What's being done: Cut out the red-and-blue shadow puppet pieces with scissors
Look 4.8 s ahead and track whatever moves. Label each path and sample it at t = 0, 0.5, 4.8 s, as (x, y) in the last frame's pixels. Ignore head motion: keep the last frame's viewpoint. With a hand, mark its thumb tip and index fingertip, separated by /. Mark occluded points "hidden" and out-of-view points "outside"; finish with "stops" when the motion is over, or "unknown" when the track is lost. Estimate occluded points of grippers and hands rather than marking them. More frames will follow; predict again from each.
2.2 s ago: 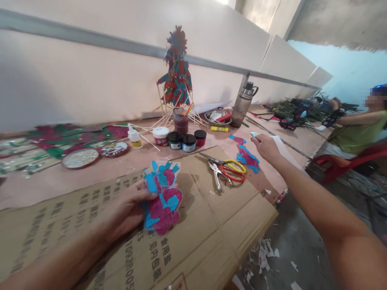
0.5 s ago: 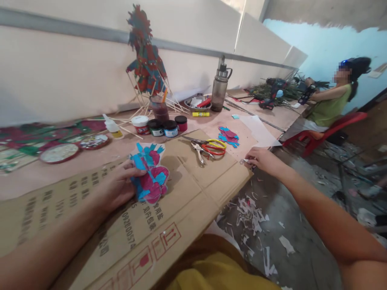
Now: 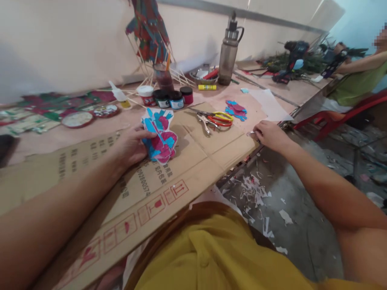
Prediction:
large printed cardboard sheet: (130, 181) (134, 185) (40, 177)
right hand: (255, 132)/(252, 135) (254, 126)/(255, 129) (215, 93)/(222, 107)

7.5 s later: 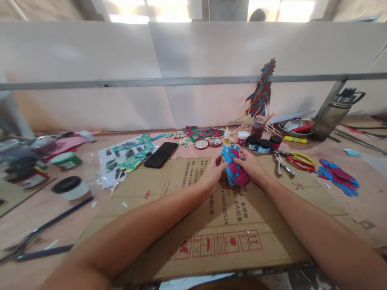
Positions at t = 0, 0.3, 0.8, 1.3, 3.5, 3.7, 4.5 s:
bunch of red-and-blue puppet cutouts: (234, 166) (233, 177) stops
gray translucent water bottle: (332, 115) (332, 115) (332, 115) (332, 115) (327, 111) (289, 125) (224, 149)
left hand: (228, 163)/(226, 158) (209, 165)/(208, 161) (213, 170)/(212, 165) (212, 161)/(208, 176) (208, 156)/(205, 167) (217, 153)/(214, 165) (231, 178)/(214, 149)
right hand: (231, 161)/(230, 152) (234, 159)/(232, 162) (237, 159)/(235, 159) (240, 150)/(239, 156) (318, 111)/(316, 110) (283, 125)/(288, 119) (228, 122)/(244, 92)

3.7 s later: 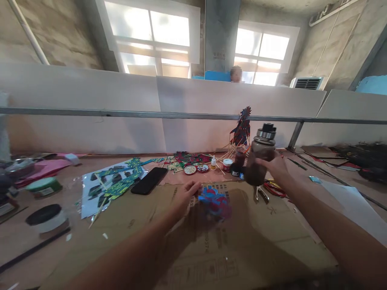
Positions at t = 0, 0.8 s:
gray translucent water bottle: (260, 156) (206, 178)
left hand: (202, 181)/(199, 191) (213, 203)/(200, 177)
right hand: (254, 157)/(259, 152) (208, 159)/(222, 136)

